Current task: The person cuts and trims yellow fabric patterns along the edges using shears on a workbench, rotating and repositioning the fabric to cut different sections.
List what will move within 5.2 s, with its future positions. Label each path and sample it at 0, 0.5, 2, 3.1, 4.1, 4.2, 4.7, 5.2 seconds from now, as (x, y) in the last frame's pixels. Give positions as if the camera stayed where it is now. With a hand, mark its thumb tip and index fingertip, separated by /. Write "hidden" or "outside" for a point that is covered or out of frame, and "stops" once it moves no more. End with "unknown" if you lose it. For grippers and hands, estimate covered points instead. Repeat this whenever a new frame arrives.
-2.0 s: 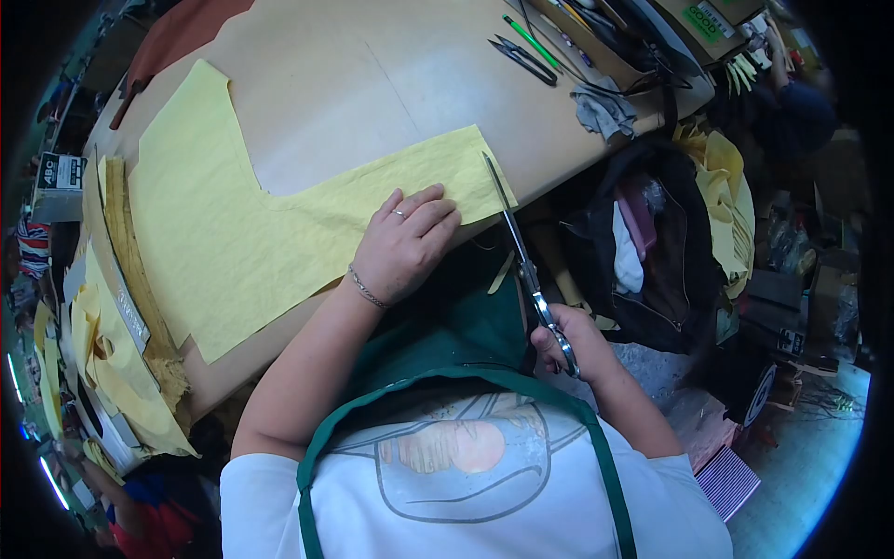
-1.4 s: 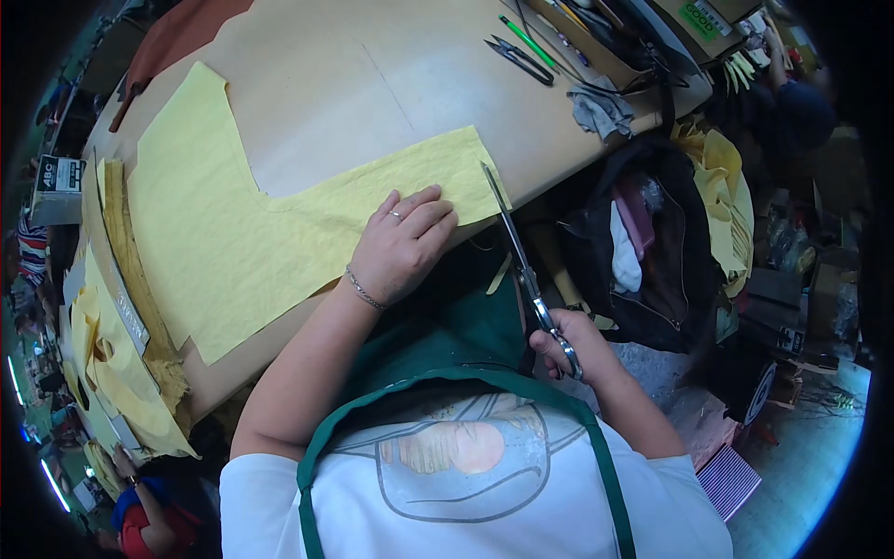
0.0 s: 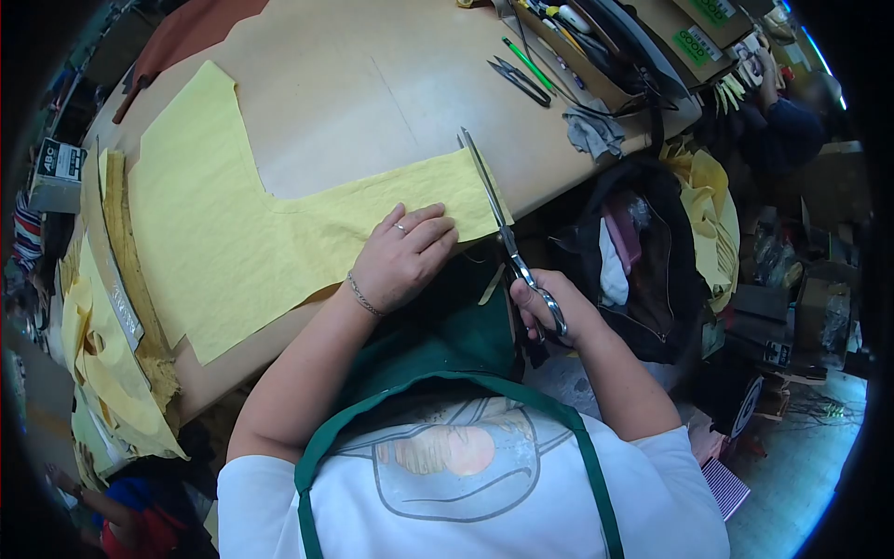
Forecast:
yellow fabric pattern piece: (247, 235) (240, 241) (162, 165) (166, 181) (175, 201) stops
large metal shears: (511, 245) (538, 231) (492, 87) (430, 306) (378, 324) (371, 324) (378, 327) (382, 328)
left hand: (442, 253)/(452, 234) (441, 257)/(449, 236) (227, 236)/(213, 214) (266, 289)/(253, 280) (302, 315)/(297, 287) (302, 315)/(297, 287) unknown
right hand: (508, 285)/(510, 305) (524, 279)/(534, 293) (485, 145)/(523, 107) (448, 369)/(470, 361) (398, 389)/(436, 370) (389, 387)/(432, 370) (395, 387)/(438, 375) (399, 388)/(439, 375)

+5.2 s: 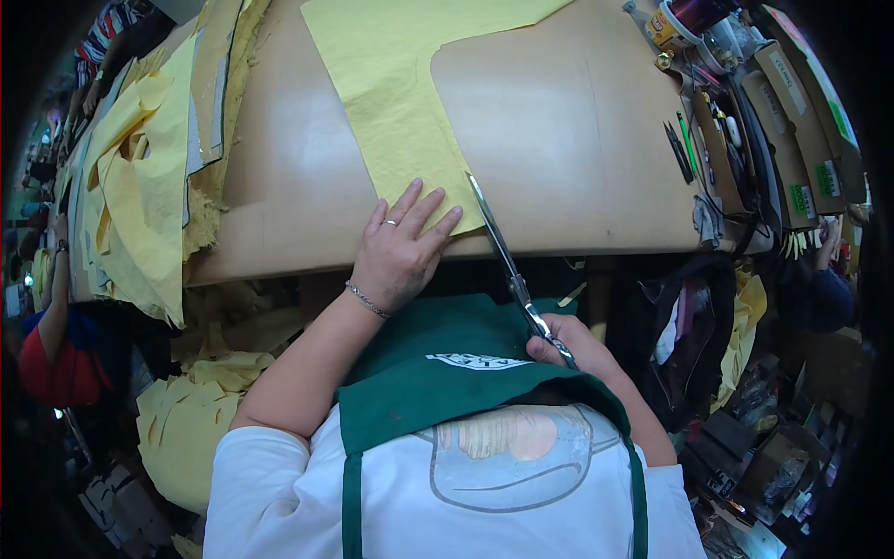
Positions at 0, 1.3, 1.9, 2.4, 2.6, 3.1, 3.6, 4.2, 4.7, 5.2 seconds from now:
yellow fabric pattern piece: (394, 49) (403, 62) (405, 68) (408, 73) (408, 73) (409, 83) (409, 89) (410, 90) (411, 91) (414, 96)
large metal shears: (518, 285) (515, 274) (507, 249) (510, 253) (510, 254) (502, 228) (499, 227) (505, 232) (506, 233) (493, 213)
left hand: (439, 241)/(459, 212) (450, 259)/(468, 230) (457, 276)/(479, 247) (457, 276)/(478, 248) (458, 277)/(479, 249) (467, 295)/(487, 267) (466, 304)/(488, 274) unknown
right hand: (523, 346)/(538, 352) (519, 330)/(536, 348) (516, 304)/(527, 320) (516, 309)/(533, 324) (513, 309)/(534, 326) (521, 275)/(524, 303) (517, 271)/(522, 300) (519, 280)/(532, 308) (511, 280)/(535, 305) (517, 248)/(523, 292)

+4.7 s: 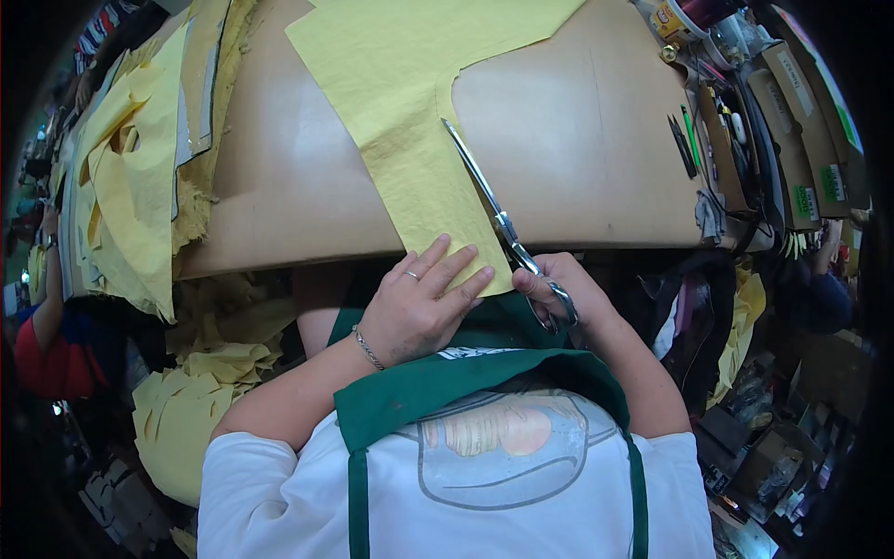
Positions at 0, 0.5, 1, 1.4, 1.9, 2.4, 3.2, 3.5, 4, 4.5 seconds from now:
yellow fabric pattern piece: (405, 75) (409, 81) (409, 83) (411, 84) (424, 95) (444, 105) (445, 113) (441, 116) (454, 119) (494, 132)
large metal shears: (504, 225) (491, 205) (493, 211) (496, 215) (510, 225) (500, 164) (521, 214) (515, 217) (526, 222) (554, 206)
left hand: (469, 304)/(488, 275) (466, 319)/(495, 292) (469, 326)/(501, 297) (474, 328)/(504, 300) (490, 343)/(523, 312) (506, 353)/(544, 328) (508, 380)/(549, 355) (507, 386)/(548, 362) (504, 398)/(548, 376) (511, 414)/(563, 393)
right hand: (509, 275)/(532, 300) (515, 242)/(520, 286) (515, 250)/(523, 290) (515, 255)/(525, 292) (508, 273)/(519, 302) (519, 282)/(516, 308) (545, 281)/(513, 299) (531, 260)/(505, 287) (534, 275)/(518, 298) (551, 307)/(540, 320)

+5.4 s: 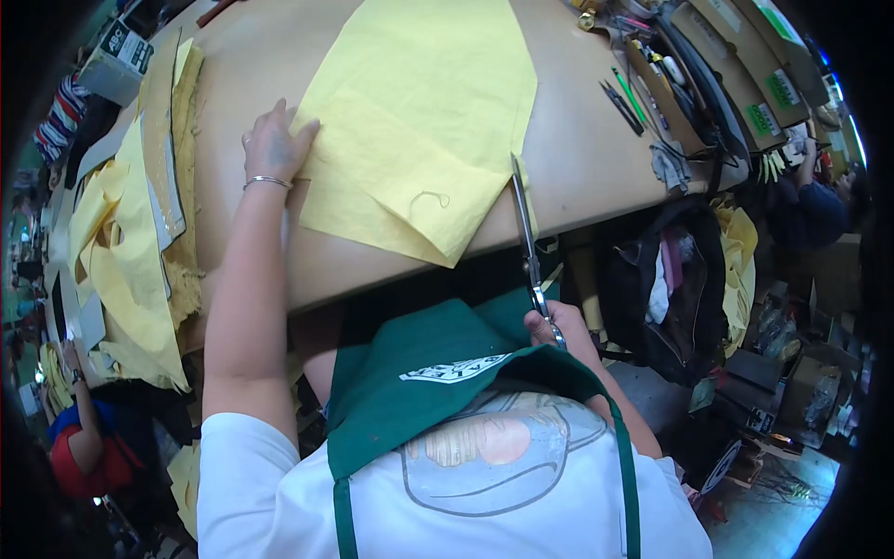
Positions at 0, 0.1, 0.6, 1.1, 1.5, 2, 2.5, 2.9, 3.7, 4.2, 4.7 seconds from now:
yellow fabric pattern piece: (419, 119) (420, 114) (296, 176) (284, 179) (286, 179) (286, 185) (286, 184) (296, 182) (305, 183) (312, 181) (322, 177)
large metal shears: (532, 263) (533, 263) (464, 274) (464, 278) (463, 275) (448, 250) (453, 246) (469, 250) (466, 249) (477, 250) (489, 257)
left hand: (301, 119)/(279, 98) (303, 120)/(277, 93) (220, 269)/(197, 246) (403, 237)/(377, 224) (408, 243)/(388, 243) (416, 241)/(401, 240) (425, 257)/(409, 244) (429, 261)/(417, 246) (434, 267)/(422, 255) (439, 263)/(428, 244) (452, 264)/(447, 227)
right hand: (523, 319)/(535, 334) (526, 318)/(538, 333) (474, 332)/(508, 337) (476, 330)/(504, 342) (483, 326)/(509, 338) (480, 295)/(499, 310) (484, 289)/(505, 305) (510, 294)/(524, 307) (502, 292)/(517, 305) (508, 296)/(520, 308) (505, 314)/(526, 319)

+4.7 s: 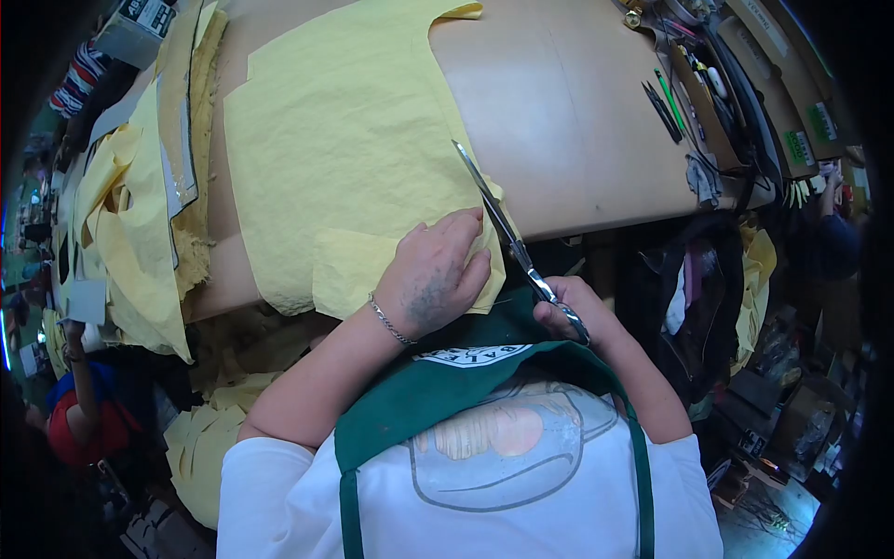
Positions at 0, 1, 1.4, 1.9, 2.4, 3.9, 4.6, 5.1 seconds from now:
yellow fabric pattern piece: (349, 151) (357, 150) (360, 150) (356, 149) hidden (331, 178) (300, 192) (306, 199)
large metal shears: (518, 252) (527, 263) (524, 250) (513, 223) (518, 233) (485, 227) (461, 247) (467, 253)
right hand: (530, 313)/(547, 318) (525, 325)/(548, 329) (535, 312)/(544, 320) (530, 277)/(531, 295) (522, 286)/(542, 301) (484, 284)/(514, 296) (485, 299)/(503, 313) (494, 313)/(510, 319)

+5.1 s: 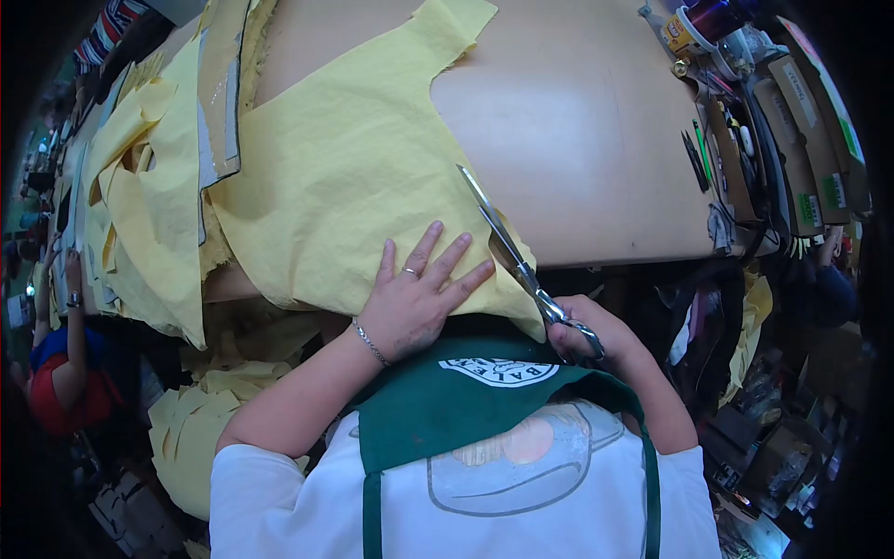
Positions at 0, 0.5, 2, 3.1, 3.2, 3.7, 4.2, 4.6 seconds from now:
yellow fabric pattern piece: (363, 193) (370, 203) (376, 210) (379, 215) stops
left hand: (438, 295)/(481, 266) (449, 311)/(494, 285) (448, 342)/(505, 313) unknown
right hand: (554, 335)/(550, 339) (556, 337)/(553, 340) (538, 319)/(543, 327) (552, 327)/(555, 334) (551, 329)/(557, 334) (552, 339)/(564, 343) (548, 341)/(563, 346) (550, 330)/(559, 335)

